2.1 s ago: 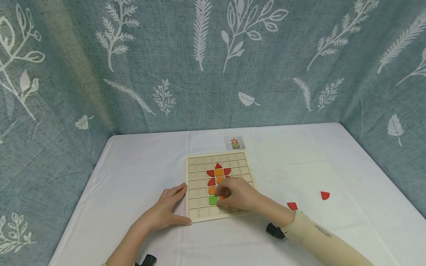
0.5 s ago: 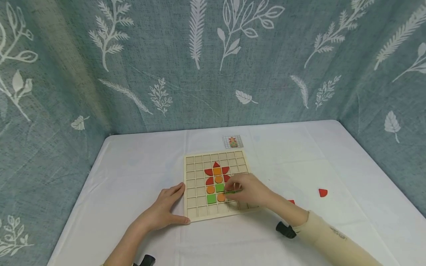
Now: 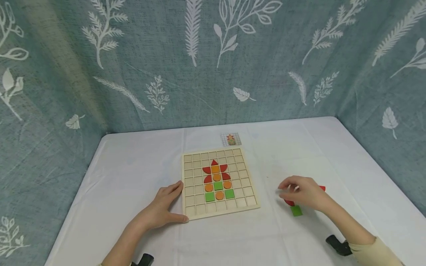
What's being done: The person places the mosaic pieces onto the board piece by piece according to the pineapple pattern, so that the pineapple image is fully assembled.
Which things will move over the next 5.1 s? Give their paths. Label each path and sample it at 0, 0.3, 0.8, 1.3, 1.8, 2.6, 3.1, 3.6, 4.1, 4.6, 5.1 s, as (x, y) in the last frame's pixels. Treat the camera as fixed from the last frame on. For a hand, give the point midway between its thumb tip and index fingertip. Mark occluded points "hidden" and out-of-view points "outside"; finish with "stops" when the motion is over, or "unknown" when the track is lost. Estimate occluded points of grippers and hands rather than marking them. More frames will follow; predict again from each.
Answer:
red quarter-circle mosaic piece: (290, 202) (289, 200) (284, 198) (278, 192) (275, 190) (271, 189) (264, 189) (235, 200) (229, 201) (232, 202) (231, 204)
right hand: (268, 191) (277, 199) (273, 198) (267, 190) (264, 190) (262, 189) (256, 189) (228, 200) (222, 201) stops

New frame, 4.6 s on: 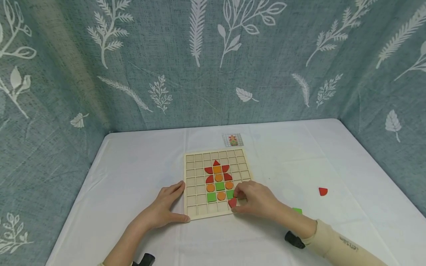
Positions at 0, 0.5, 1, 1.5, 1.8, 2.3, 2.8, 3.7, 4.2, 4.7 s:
green square mosaic piece: (298, 211) (298, 211) (298, 211) (298, 211) (298, 211) (294, 211) (272, 203) (229, 201) (223, 206) (223, 206)
right hand: (226, 202) (226, 203) (238, 198) (276, 204) (286, 210) (284, 209) (264, 203) (223, 201) (217, 205) (216, 204)

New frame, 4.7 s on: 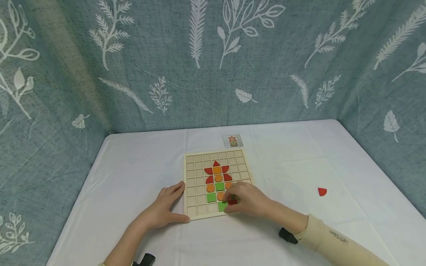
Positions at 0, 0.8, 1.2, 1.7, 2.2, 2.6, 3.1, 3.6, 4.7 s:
red quarter-circle mosaic piece: (322, 191) (322, 191) (322, 192) (322, 192) (307, 187) (299, 186) (286, 181) (252, 182) hidden
right hand: (216, 204) (263, 186) (295, 183) (309, 189) (296, 186) (289, 186) (278, 181) (246, 184) unknown

